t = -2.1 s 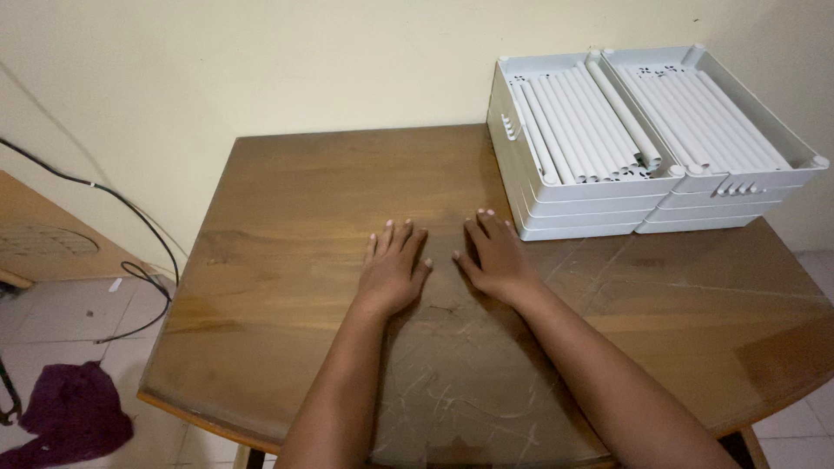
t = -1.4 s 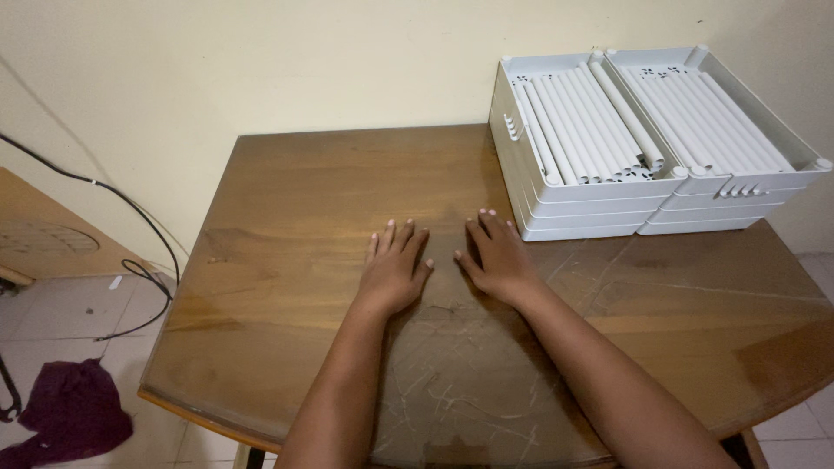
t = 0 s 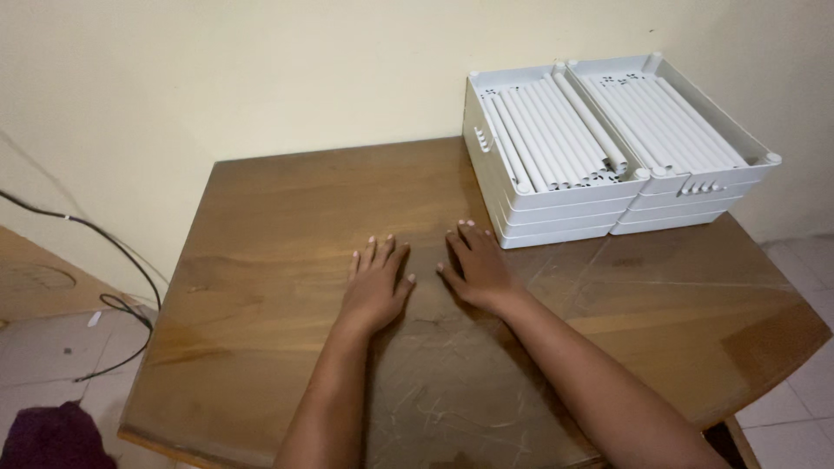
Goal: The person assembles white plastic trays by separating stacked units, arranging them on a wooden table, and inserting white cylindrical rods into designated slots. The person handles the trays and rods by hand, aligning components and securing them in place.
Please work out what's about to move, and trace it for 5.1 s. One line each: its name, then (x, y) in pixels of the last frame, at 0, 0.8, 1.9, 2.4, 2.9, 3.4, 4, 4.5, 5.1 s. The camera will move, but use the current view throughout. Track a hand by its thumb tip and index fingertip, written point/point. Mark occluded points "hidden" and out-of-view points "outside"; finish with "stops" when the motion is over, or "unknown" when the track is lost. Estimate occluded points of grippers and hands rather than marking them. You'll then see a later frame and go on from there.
left hand: (413, 275)/(404, 244) (428, 284)/(421, 252) (607, 231)/(594, 175) (625, 245)/(624, 202) (584, 232)/(578, 213) (560, 244)/(575, 218) (507, 216)/(493, 186) (513, 223)/(500, 183) (516, 212)/(494, 171)
right hand: (440, 267)/(453, 232) (460, 257)/(465, 241) (591, 196)/(578, 198) (681, 182)/(646, 174) (657, 182)/(626, 195) (624, 172)/(605, 196) (547, 209)/(560, 185) (558, 199)/(564, 178) (555, 196)/(564, 176)

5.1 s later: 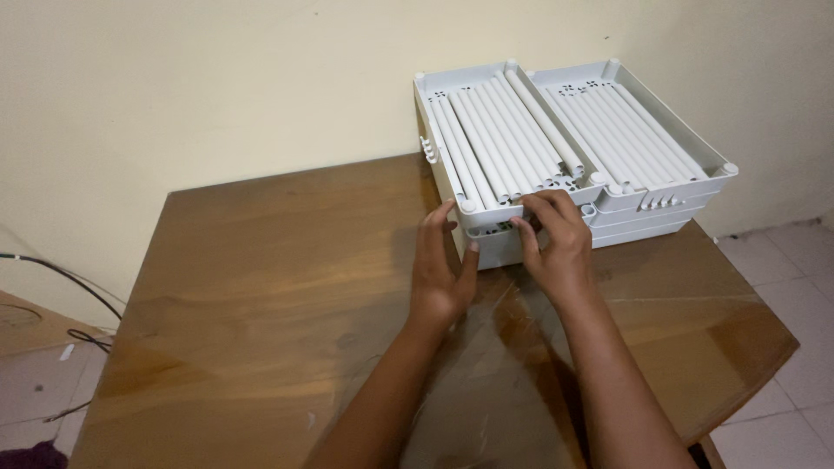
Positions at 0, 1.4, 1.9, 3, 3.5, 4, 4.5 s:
white plastic tray holding rods: (500, 142) (340, 210) (329, 222) (329, 237) (331, 237) (322, 235) (319, 239)
left hand: (476, 240)/(450, 199) (328, 272)/(313, 244) (323, 279)/(309, 260) (340, 285)/(323, 284) (363, 304)/(336, 290) (361, 304)/(343, 277) (362, 302)/(352, 288)
right hand: (517, 219)/(524, 198) (394, 285)/(392, 270) (379, 287)/(375, 272) (366, 330)/(389, 271) (382, 314)/(399, 272) (393, 309)/(388, 282) (393, 308)/(400, 283)

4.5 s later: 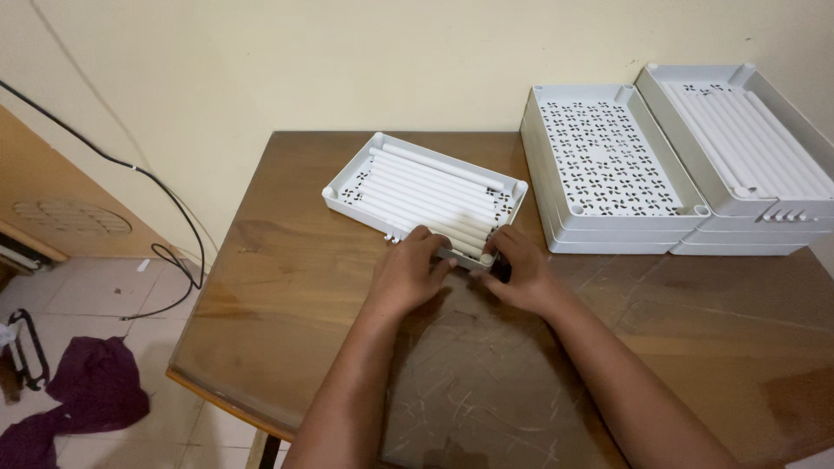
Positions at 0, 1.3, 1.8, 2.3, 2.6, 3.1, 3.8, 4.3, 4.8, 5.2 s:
white perforated plastic tray: (609, 154) (609, 154) (611, 155) (613, 154) (610, 152) (608, 157) (584, 155) (503, 158) (448, 173) (376, 167)
left hand: (453, 263)/(445, 248) (397, 249)/(404, 232) (404, 247)/(416, 228) (415, 243)/(423, 219) (405, 244)/(402, 222) (388, 234)/(352, 206) (384, 228)/(344, 205) (427, 235)/(433, 189) (414, 234)/(436, 218) (399, 224)/(410, 207)
right hand: (478, 276)/(490, 254) (521, 228)/(526, 217) (564, 228)/(600, 222) (552, 242)/(595, 217) (548, 247)/(595, 210) (558, 232)/(588, 209) (542, 222)/(564, 217) (507, 252)/(525, 236) (502, 269)/(506, 245) (514, 245)/(524, 196)

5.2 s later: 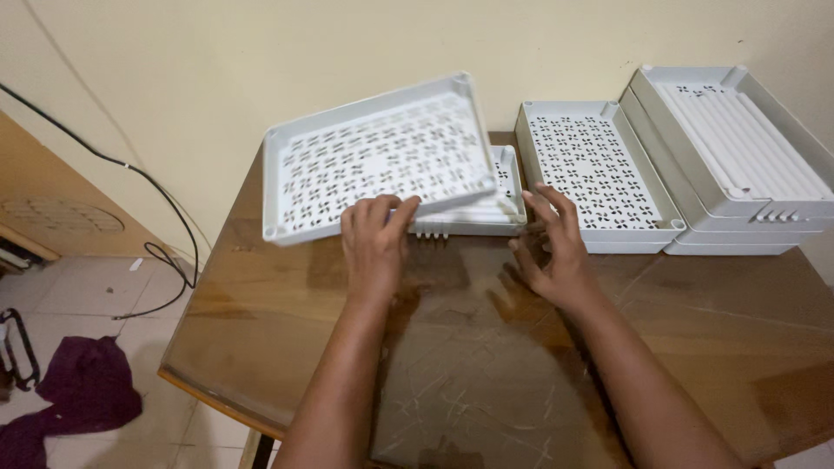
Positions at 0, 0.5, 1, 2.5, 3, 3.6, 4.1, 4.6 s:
white plastic tray holding rods: (469, 208) (469, 208) (469, 208) (469, 208) (469, 208) (469, 208) (449, 166) (369, 178)
white perforated plastic tray: (378, 162) (278, 208) (248, 234) (285, 216) stops
white perforated plastic tray: (593, 172) (593, 172) (593, 172) (593, 172) (593, 172) (624, 160) (597, 118) (518, 123)
left hand: (401, 220)/(412, 202) (338, 215)/(334, 187) (316, 219)/(299, 186) (384, 219)/(348, 183) (444, 248)/(450, 215) (452, 248)/(432, 200) (464, 250)/(439, 189) (461, 202)/(443, 165)
right hand: (515, 242)/(526, 193) (531, 227)/(536, 225) (485, 266)/(485, 254) (464, 277)/(465, 264) (550, 219)/(563, 200) (559, 212)/(564, 208) (547, 205)/(547, 203) (519, 229)/(518, 224)

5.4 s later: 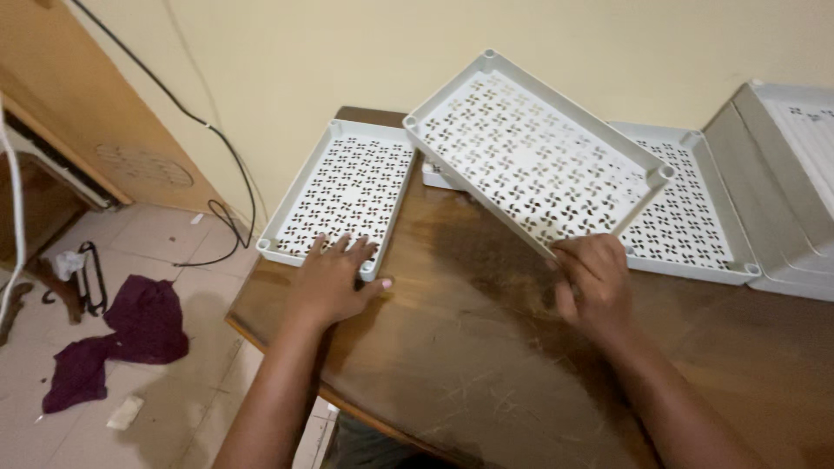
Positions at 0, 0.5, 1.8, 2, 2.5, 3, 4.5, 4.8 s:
white perforated plastic tray: (347, 194) (356, 176) (367, 164) stops
white perforated plastic tray: (534, 156) (542, 156) (467, 196) (447, 207) (404, 250) (387, 281) (506, 289) (502, 285)
left hand: (389, 283)/(372, 246) (394, 244)/(389, 224) (341, 193)/(341, 176) (327, 208)/(319, 203) (275, 253)/(276, 227) (270, 272)/(266, 253) (388, 281)/(384, 254) (393, 265)/(386, 263)
right hand: (561, 260)/(555, 253) (559, 258)/(556, 251) (522, 298)/(522, 296) (513, 301)/(512, 305) (468, 354)/(469, 349) (467, 374)/(471, 365) (626, 253)/(625, 260) (620, 258)/(623, 260)

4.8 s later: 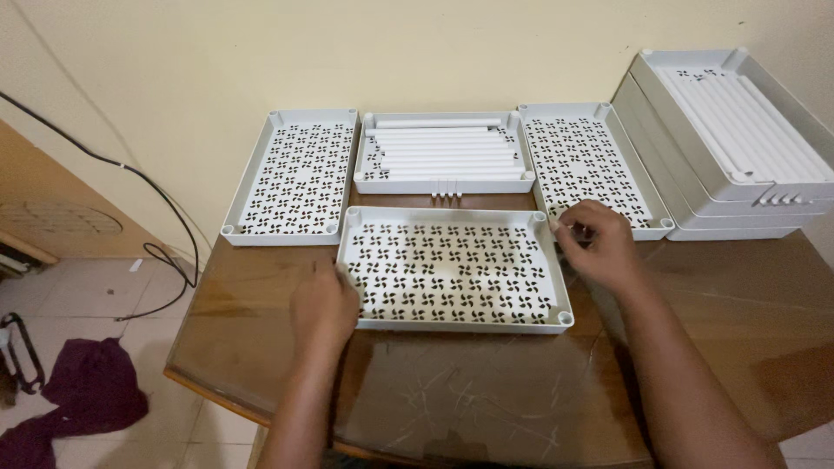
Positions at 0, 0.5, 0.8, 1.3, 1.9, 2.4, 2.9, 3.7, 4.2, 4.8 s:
white perforated plastic tray: (451, 270) (453, 261) (447, 251) stops
left hand: (341, 269)/(334, 268) (349, 252)/(341, 246) (384, 264)/(369, 243) (436, 302)/(437, 279) (437, 298)/(438, 278) (445, 292)/(444, 272) (441, 228)/(433, 212) (434, 189)/(441, 186) stops
right hand: (555, 226)/(558, 227) (541, 243)/(538, 234) (532, 241)/(536, 232) (503, 257)/(511, 246) (503, 260)/(507, 248) (499, 257)/(502, 248) (480, 207)/(480, 201) (463, 190)/(461, 185) (463, 190)/(463, 185) (459, 192)/(456, 183)

